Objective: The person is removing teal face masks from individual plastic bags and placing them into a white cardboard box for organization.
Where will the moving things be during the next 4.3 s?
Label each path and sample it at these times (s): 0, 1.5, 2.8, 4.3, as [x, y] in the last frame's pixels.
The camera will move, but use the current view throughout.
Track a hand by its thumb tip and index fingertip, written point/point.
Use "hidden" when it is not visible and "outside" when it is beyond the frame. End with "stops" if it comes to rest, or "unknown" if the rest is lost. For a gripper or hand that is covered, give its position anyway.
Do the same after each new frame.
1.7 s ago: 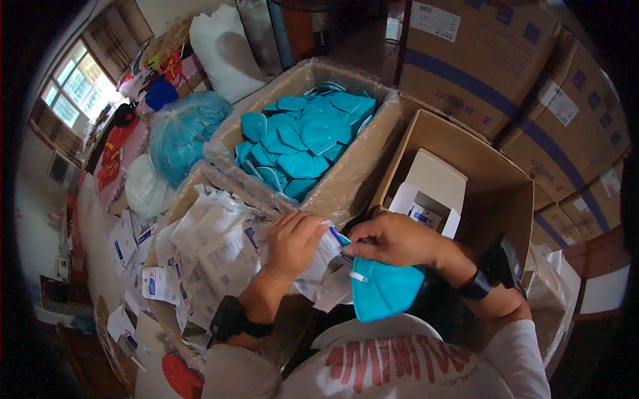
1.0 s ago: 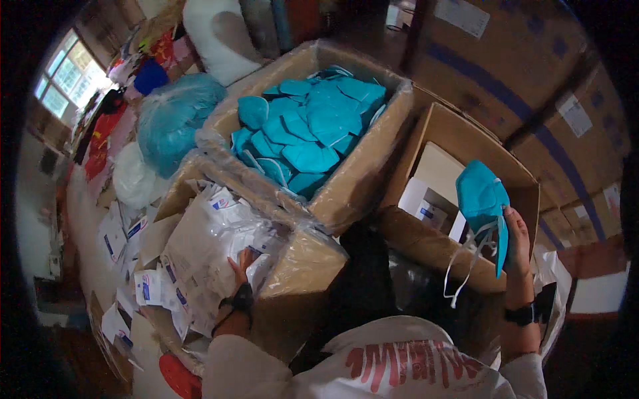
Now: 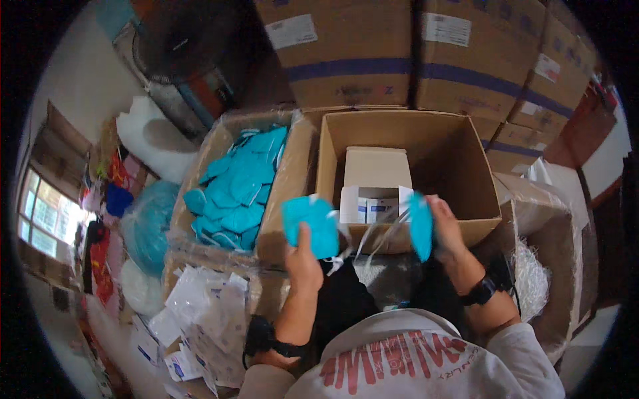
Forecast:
teal face mask: [420, 226] [359, 238] [311, 314] [345, 215]
teal face mask: [310, 225] [355, 249] [310, 318] [322, 216]
left hand: [306, 226]/[311, 218] [342, 226]/[339, 207] [345, 285]/[349, 286] [294, 136]/[306, 159]
right hand: [429, 204]/[421, 204] [373, 244]/[381, 235] [393, 231]/[380, 237] [418, 166]/[410, 173]

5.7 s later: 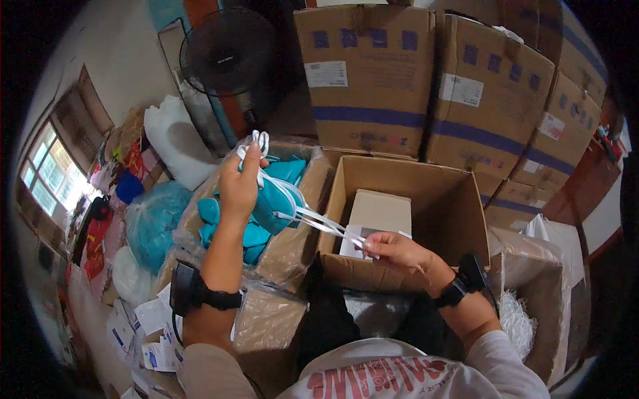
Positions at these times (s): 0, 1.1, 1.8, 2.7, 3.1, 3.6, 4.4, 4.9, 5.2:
teal face mask: [274, 202] [277, 204] [329, 285] [340, 300] [335, 300] [325, 295] [311, 289] [323, 281] [316, 279]
left hand: [255, 146]/[265, 153] [292, 173]/[285, 171] [338, 249]/[342, 250] [362, 266]/[361, 247] [360, 276]/[362, 269] [374, 354]/[371, 351] [347, 270]/[331, 262] [351, 241]/[339, 247] [325, 230]/[319, 247]
right hand: [366, 243]/[364, 252] [360, 245]/[353, 256] [364, 241]/[355, 251] [359, 261]/[355, 257] [364, 265]/[366, 267] [404, 344]/[410, 347] [394, 301]/[390, 301] [364, 269]/[352, 252] [356, 260]/[352, 269]

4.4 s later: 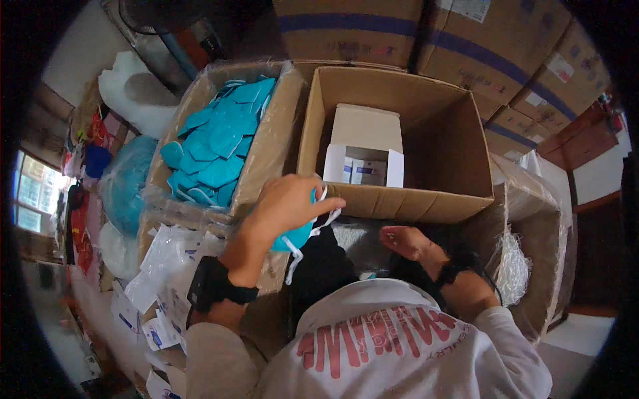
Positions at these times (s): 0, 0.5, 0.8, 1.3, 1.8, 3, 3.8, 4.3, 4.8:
teal face mask: [296, 231] [309, 224] [299, 222] [298, 184] [273, 134] [271, 138] [194, 162] hidden hidden
white printed plastic mask wrapper: hidden hidden hidden hidden hidden hidden [368, 169] [363, 197] [356, 171]
left hand: [337, 204]/[315, 194] [340, 168]/[324, 177] [303, 156]/[299, 178] [282, 137]/[295, 164] [208, 103]/[235, 118] [220, 130]/[244, 138] [178, 141]/[168, 144] [326, 175]/[325, 168] [328, 171]/[327, 165]
right hand: [390, 231]/[385, 231] [358, 203]/[341, 181] [349, 193]/[343, 204] [287, 221]/[291, 240] [334, 356]/[340, 343] [299, 316]/[302, 310] [430, 166]/[434, 169] [362, 187]/[369, 181] [375, 173]/[370, 166]

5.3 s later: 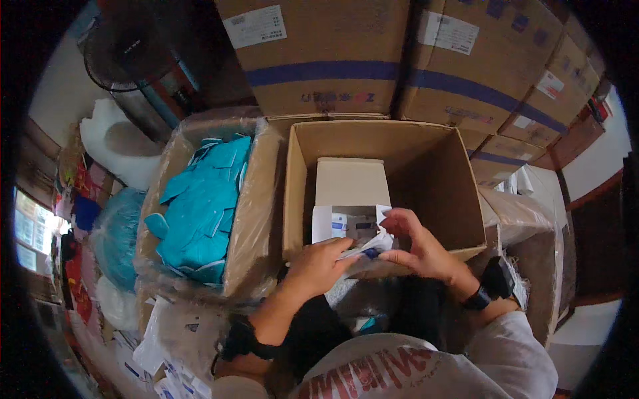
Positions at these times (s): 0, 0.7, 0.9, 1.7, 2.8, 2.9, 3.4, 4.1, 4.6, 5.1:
white printed plastic mask wrapper: [365, 248] [329, 374] [332, 376] [293, 340] [289, 347] [283, 349] [269, 344] [275, 346] [197, 327] [193, 333]
teal face mask: hidden hidden hidden [296, 301] [365, 346] [358, 344] [339, 352] [342, 350] [380, 270] [385, 309]
teal face mask: hidden hidden hidden hidden [300, 314] [295, 319] hidden hidden [334, 205] [336, 252]
left hand: [357, 259]/[354, 242] [340, 335]/[331, 329] [344, 335]/[337, 328] [259, 276]/[263, 275] [253, 316]/[254, 304] [254, 317]/[255, 307] [247, 312]/[248, 302] [255, 315]/[256, 307] [203, 333]/[203, 330] [216, 332]/[214, 327]
right hand: [384, 252]/[386, 227] [356, 334]/[356, 322] [356, 334]/[359, 322] [373, 367]/[372, 356] [319, 324]/[325, 309] [313, 326]/[316, 311] [298, 325]/[295, 314] [297, 331]/[293, 320] [371, 209]/[361, 212] [374, 257]/[366, 258]

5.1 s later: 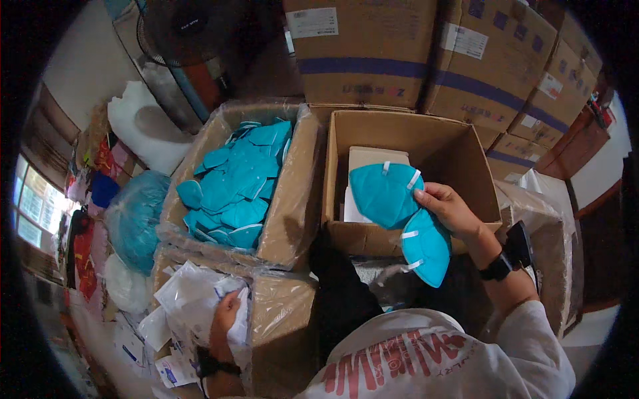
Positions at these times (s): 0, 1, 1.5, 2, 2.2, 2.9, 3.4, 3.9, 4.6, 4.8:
teal face mask: [426, 246] [430, 253] [423, 188] [368, 250] [375, 256] [378, 261] [311, 238] [376, 320] [398, 336] [359, 343]
teal face mask: [384, 194] [394, 236] [357, 230] [349, 244] [365, 252] [373, 266] [306, 242] [372, 323] [371, 287] [371, 272]
left hand: [239, 302]/[237, 297] [396, 237]/[398, 231] [344, 230]/[349, 220] [346, 241]/[353, 236] [360, 246]/[362, 240] [389, 220]/[376, 215] [294, 186]/[292, 192] [389, 294]/[389, 289] [413, 340]/[403, 338] [369, 334]/[370, 334]
right hand: [417, 195]/[409, 200] [405, 205]/[408, 186] [429, 208]/[426, 190] [393, 261]/[389, 231] [397, 245]/[393, 231] [398, 246]/[392, 237] [420, 241]/[414, 255] [389, 269]/[385, 272] [443, 328]/[450, 329] [483, 278]/[487, 284]

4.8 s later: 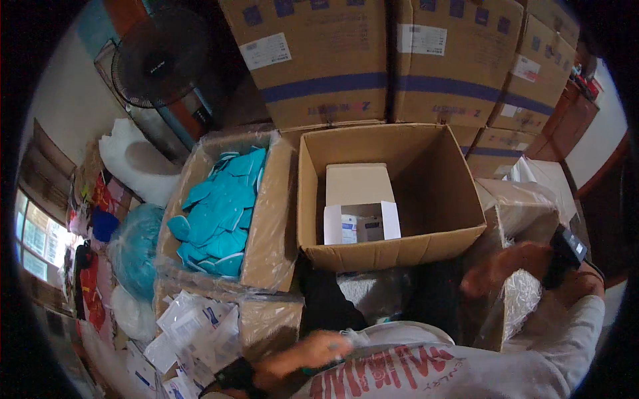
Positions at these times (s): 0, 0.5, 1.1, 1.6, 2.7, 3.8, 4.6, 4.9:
teal face mask: [334, 359] [320, 259] [264, 232] [327, 320] [357, 365] [316, 300] [321, 307] [308, 261]
teal face mask: [325, 297] [314, 263] [260, 235] [323, 323] hidden [312, 303] [316, 309] [306, 262]
left hand: [343, 351]/[345, 351] [292, 189]/[309, 196] [230, 172]/[247, 175] [357, 302]/[346, 294] [365, 370]/[362, 370] [306, 258]/[308, 265] [308, 256]/[317, 265] [293, 228]/[301, 236]
right hand: [459, 295]/[466, 299] [351, 220]/[338, 236] [360, 276]/[345, 296] [353, 294]/[359, 294] [483, 297]/[490, 306] [348, 297]/[348, 305] [333, 298]/[332, 297] [307, 325]/[314, 316]

